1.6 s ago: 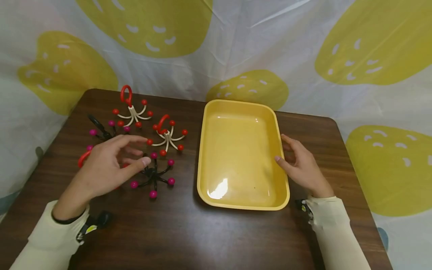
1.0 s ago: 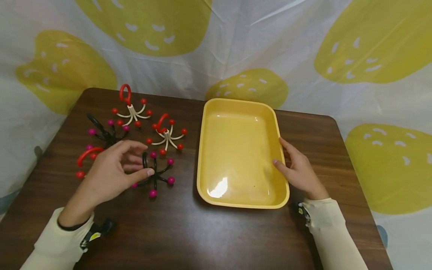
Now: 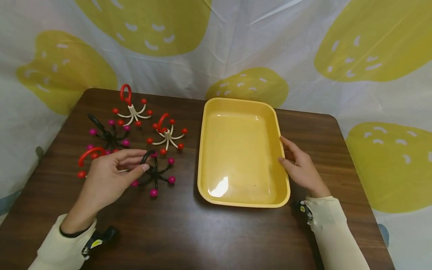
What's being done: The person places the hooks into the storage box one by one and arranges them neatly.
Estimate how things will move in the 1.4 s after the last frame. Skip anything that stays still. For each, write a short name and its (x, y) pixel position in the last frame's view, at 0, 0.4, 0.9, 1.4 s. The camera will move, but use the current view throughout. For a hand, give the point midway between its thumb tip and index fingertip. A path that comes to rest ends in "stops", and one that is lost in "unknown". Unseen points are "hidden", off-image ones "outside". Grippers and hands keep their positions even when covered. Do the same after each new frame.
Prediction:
left hand: (156, 158) (154, 156) (157, 152) (160, 144)

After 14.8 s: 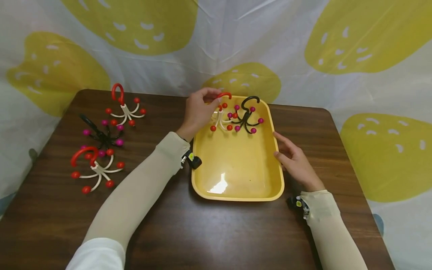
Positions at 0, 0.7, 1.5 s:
left hand: (224, 99) (223, 103) (216, 95)

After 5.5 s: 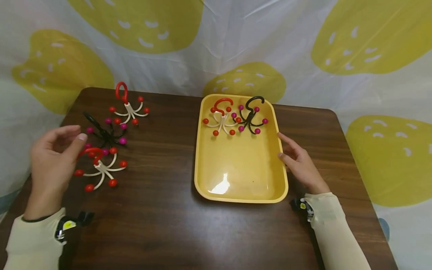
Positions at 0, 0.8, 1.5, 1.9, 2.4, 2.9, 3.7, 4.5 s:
red and white hook: (101, 167) (100, 166) (102, 164) (104, 160) (113, 149) (123, 138) (160, 129) (199, 128)
left hand: (93, 131) (95, 148) (96, 146) (97, 140) (107, 127) (119, 115) (161, 104) (207, 105)

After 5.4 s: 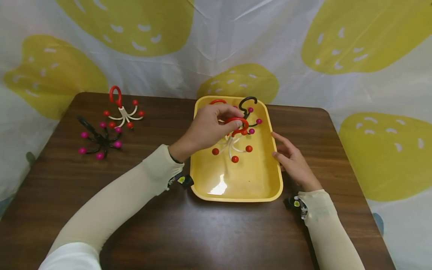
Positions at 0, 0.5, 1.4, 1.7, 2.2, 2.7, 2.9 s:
red and white hook: (231, 140) (241, 144) (246, 143) stops
left hand: (244, 122) (255, 127) (260, 126) (258, 126) (254, 123) (246, 118) unknown

